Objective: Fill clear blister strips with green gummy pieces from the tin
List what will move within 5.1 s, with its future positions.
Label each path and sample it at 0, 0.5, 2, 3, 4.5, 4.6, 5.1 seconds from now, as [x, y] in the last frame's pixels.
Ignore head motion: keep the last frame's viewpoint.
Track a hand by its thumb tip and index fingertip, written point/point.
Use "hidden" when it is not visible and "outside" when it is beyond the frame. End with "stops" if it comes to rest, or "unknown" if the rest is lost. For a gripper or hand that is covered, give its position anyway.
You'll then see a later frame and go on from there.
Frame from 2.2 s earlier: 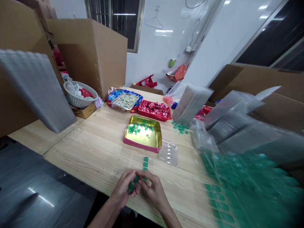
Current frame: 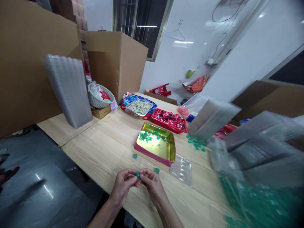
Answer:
handful of green gummy pieces: hidden hidden [131, 167] hidden hidden [128, 170] [124, 176]
green gummy piece: [138, 175] [135, 173] hidden [136, 159] hidden hidden [135, 159]
left hand: [139, 177]/[138, 174] [136, 173]/[131, 172] [130, 149]/[138, 160] [132, 165]/[134, 163] unknown
right hand: [140, 174]/[139, 174] [138, 175]/[139, 173] [135, 170]/[130, 167] [139, 169]/[134, 167] [136, 171]/[127, 165] [137, 173]/[128, 168] [135, 176]/[137, 170]

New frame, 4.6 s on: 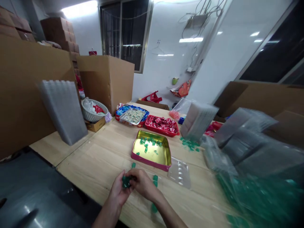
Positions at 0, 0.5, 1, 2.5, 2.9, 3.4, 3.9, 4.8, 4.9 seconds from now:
handful of green gummy pieces: [125, 182] [121, 188] [120, 193] [119, 192] [120, 194] [124, 174] stops
green gummy piece: hidden [132, 184] [132, 192] [129, 195] [130, 197] [129, 180] stops
left hand: [126, 170]/[129, 173] [132, 185]/[130, 183] [132, 193]/[129, 194] [128, 192]/[126, 193] [129, 197]/[129, 192] [127, 177]/[128, 175] stops
right hand: [134, 183]/[125, 179] [132, 187]/[134, 180] [131, 197]/[132, 183] [131, 195]/[134, 188] [132, 194]/[134, 188] [133, 180]/[133, 175] [134, 180]/[130, 179] [132, 180]/[126, 183] [131, 181]/[126, 184]

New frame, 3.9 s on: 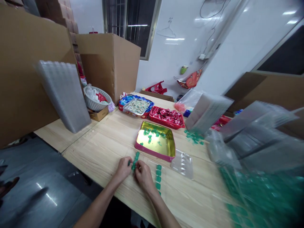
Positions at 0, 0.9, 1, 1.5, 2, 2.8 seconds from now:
handful of green gummy pieces: [129, 163] [127, 162] [127, 162] [121, 164] [125, 180] hidden
left hand: [131, 164]/[133, 164] [130, 164]/[132, 163] [130, 164]/[132, 163] [118, 150]/[127, 157] [126, 161]/[133, 167] [132, 170]/[133, 171]
right hand: [138, 169]/[134, 168] [136, 169]/[130, 171] [135, 169]/[131, 172] [137, 171]/[131, 167] [130, 173]/[126, 171] [136, 172]/[134, 173]

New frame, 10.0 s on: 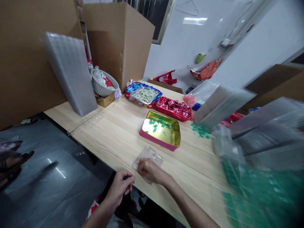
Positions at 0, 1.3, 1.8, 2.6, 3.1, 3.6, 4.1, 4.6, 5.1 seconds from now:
stack of clear blister trays: [148, 162] [136, 168] [137, 167] [139, 166] [139, 165] [139, 163] [138, 170] [139, 166] [138, 169]
right hand: [143, 172]/[143, 178] [136, 155]/[133, 159] [119, 106]/[110, 87] [134, 168]/[133, 168] [137, 174]/[136, 176] [141, 171]/[140, 175] [146, 160]/[144, 163] [138, 175]/[138, 177] [144, 156]/[142, 159]

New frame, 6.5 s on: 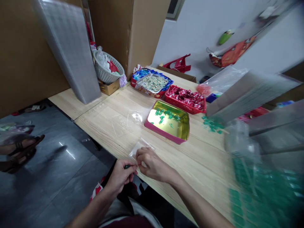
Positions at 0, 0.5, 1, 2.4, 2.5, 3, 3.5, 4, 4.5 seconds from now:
handful of green gummy pieces: [127, 167] hidden hidden [163, 169] [163, 168] [158, 165] [164, 166] [176, 170] hidden
green gummy piece: hidden hidden hidden [163, 170] [167, 168] [175, 157] [175, 155] stops
stack of clear blister trays: [141, 155] [174, 164] stops
left hand: [138, 166]/[137, 172] [124, 162]/[123, 165] [94, 145]/[92, 143] [164, 152]/[175, 162] [165, 151]/[175, 160] [161, 150]/[168, 158] [163, 150]/[172, 158] [175, 171]/[175, 166] [173, 157]/[176, 160]
right hand: [142, 166]/[141, 170] [179, 168]/[177, 175] [160, 166]/[159, 170] [171, 175]/[173, 178] [176, 172]/[176, 171] [183, 160]/[177, 159] [169, 171]/[164, 164] [179, 172]/[177, 171] [181, 160]/[177, 161]

